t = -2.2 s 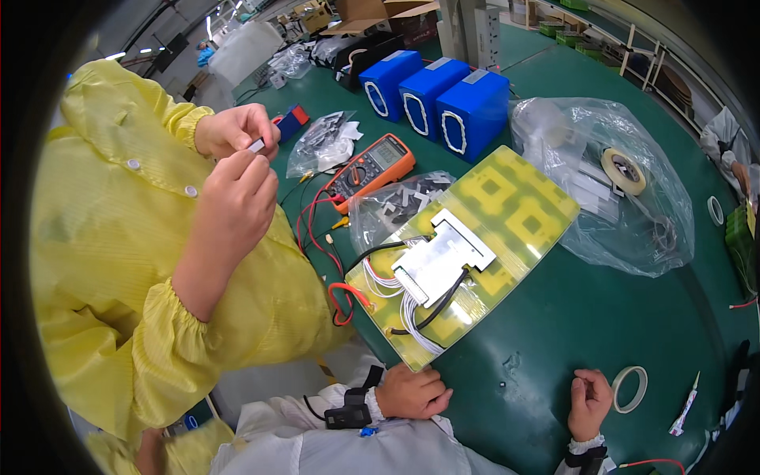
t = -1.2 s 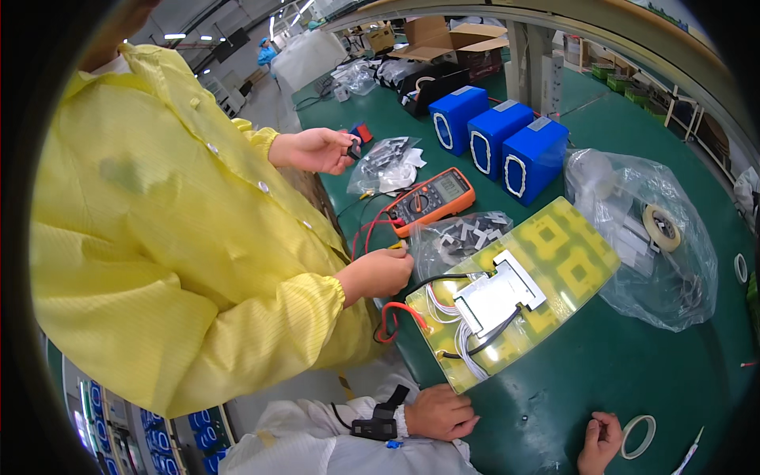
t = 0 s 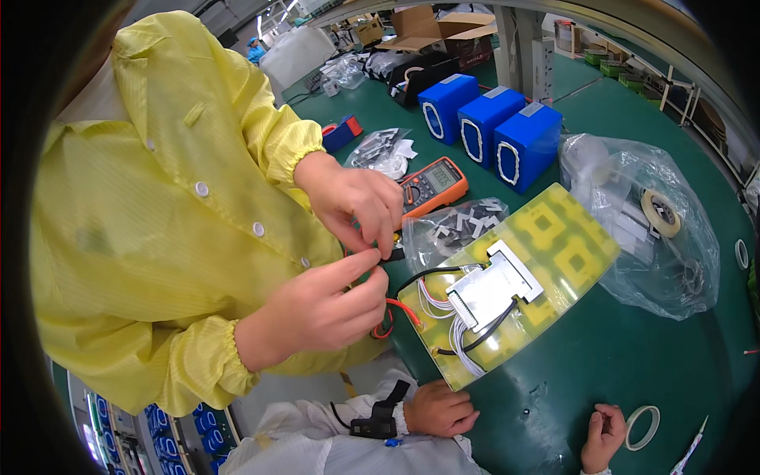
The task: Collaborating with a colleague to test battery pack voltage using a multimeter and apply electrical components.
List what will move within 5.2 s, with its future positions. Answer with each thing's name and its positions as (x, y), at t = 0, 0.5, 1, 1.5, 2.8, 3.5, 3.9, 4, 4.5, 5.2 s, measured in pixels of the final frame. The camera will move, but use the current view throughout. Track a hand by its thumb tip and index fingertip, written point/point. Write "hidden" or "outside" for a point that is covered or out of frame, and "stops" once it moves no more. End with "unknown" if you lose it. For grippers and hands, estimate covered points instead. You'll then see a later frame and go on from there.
left hand: (476, 412)/(459, 415) (473, 411)/(459, 414) (472, 413)/(457, 416) (473, 413)/(457, 416) (474, 412)/(458, 415) (472, 412)/(456, 416) (474, 412)/(459, 416) (475, 412)/(460, 415) (473, 411)/(457, 414) (472, 371)/(467, 372)
right hand: (597, 414)/(597, 408) (598, 415)/(597, 412) (595, 416)/(596, 413) (596, 415)/(596, 413) (596, 414)/(597, 407) (597, 415)/(596, 412) (600, 415)/(599, 411) (598, 415)/(598, 411) (597, 413)/(597, 409) (562, 370)/(580, 354)

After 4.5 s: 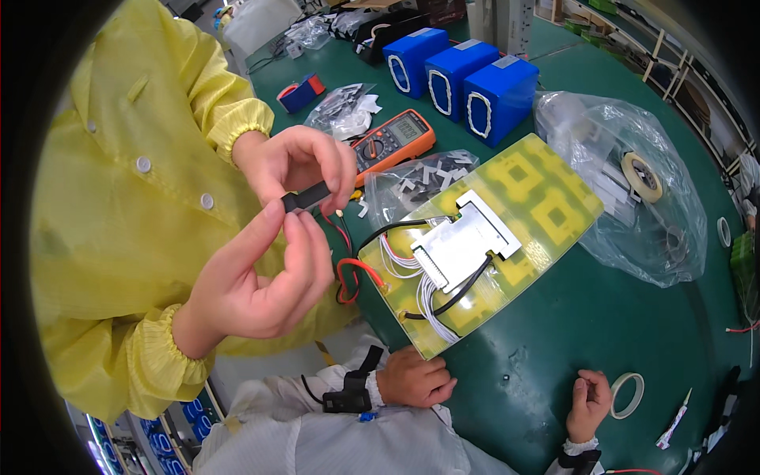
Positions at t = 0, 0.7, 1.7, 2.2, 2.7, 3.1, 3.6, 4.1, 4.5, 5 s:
left hand: (451, 379)/(435, 382) (448, 338)/(443, 338) (416, 315)/(425, 328) (410, 332)/(426, 332) (412, 311)/(418, 328) (410, 319)/(417, 326) (414, 299)/(416, 321) (429, 330)/(429, 322) (422, 314)/(439, 310) (438, 318)/(473, 302)
right hand: (579, 381)/(579, 376) (546, 338)/(565, 321) (533, 359)/(535, 347) (480, 327)/(481, 302) (485, 327)/(481, 306) (485, 322)/(490, 309) (459, 342)/(441, 300) (508, 322)/(518, 293) (512, 326)/(517, 304) (514, 327)/(518, 304)

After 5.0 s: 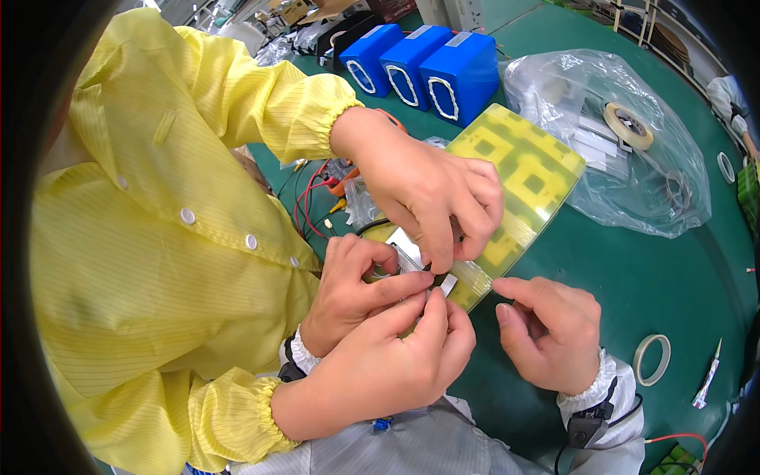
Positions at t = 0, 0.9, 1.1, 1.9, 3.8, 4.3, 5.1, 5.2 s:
thick black cable on battery board: (427, 271) (425, 271) (426, 269) (426, 277) (438, 296) (444, 296) stops
left hand: (428, 311)/(454, 291) (430, 303)/(432, 314) (423, 308)/(430, 310) (444, 321)/(439, 303) (411, 316)/(426, 326) (427, 301)/(426, 308) (432, 315)/(431, 318) (432, 309)/(433, 314)

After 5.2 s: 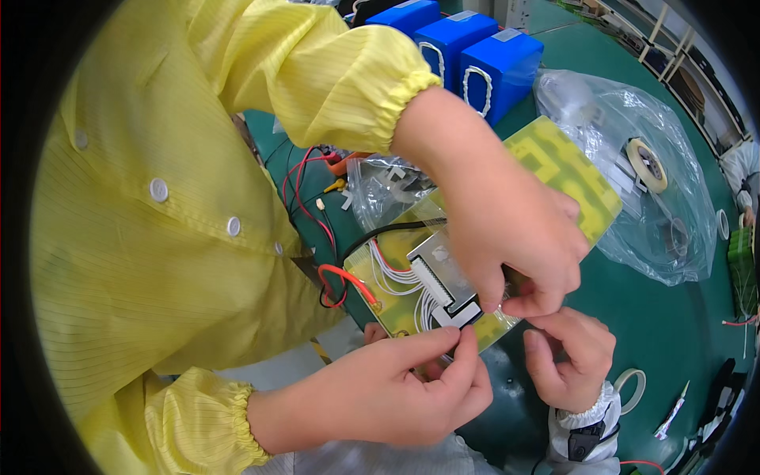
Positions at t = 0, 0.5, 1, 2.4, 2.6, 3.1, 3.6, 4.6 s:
left hand: (445, 332)/(447, 339) (442, 333)/(451, 339) (419, 322)/(452, 366) (470, 359)/(473, 350) (466, 355)/(472, 347) (443, 349)/(458, 341) (452, 347)/(465, 332) (467, 364)/(475, 336)
right hand: (529, 334)/(528, 314) (522, 349)/(515, 323) (503, 364)/(484, 337) (541, 329)/(553, 306) (540, 333)/(559, 312) (541, 332)/(553, 307) (535, 330)/(544, 302) (541, 327)/(550, 300)

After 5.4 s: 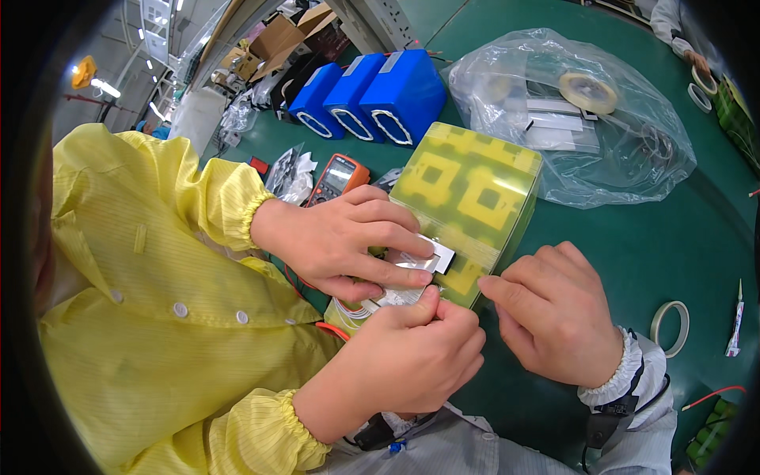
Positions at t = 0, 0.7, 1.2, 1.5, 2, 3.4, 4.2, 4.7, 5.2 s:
left hand: (437, 336)/(431, 337) (426, 333)/(427, 361) (433, 320)/(431, 335) (438, 336)/(437, 342) (452, 347)/(440, 342) (420, 399)/(425, 377) (417, 407)/(422, 387) (419, 407)/(434, 383) (411, 399)/(430, 356)
right hand: (505, 314)/(489, 283) (503, 315)/(488, 287) (497, 317)/(485, 294) (499, 318)/(484, 293) (506, 316)/(484, 289) (480, 329)/(448, 300) (495, 316)/(445, 284) (498, 310)/(446, 279) (485, 323)/(441, 292)

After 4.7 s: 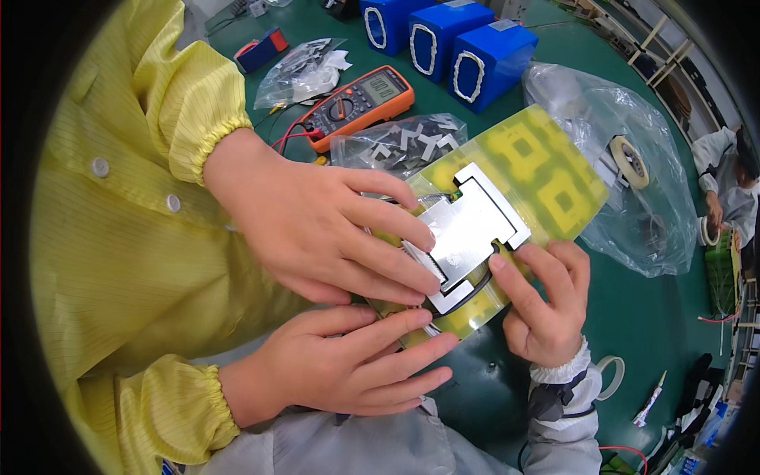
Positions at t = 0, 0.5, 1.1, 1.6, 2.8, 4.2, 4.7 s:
left hand: (407, 386)/(439, 364) (390, 372)/(445, 333) (407, 347)/(416, 324) (407, 344)/(412, 335) (406, 345)/(411, 335) (357, 256)/(345, 286) (367, 251)/(356, 283)
right hand: (514, 306)/(497, 257) (502, 315)/(491, 270) (476, 340)/(466, 297) (467, 336)/(457, 311) (517, 298)/(519, 283) (517, 303)/(512, 288) unknown

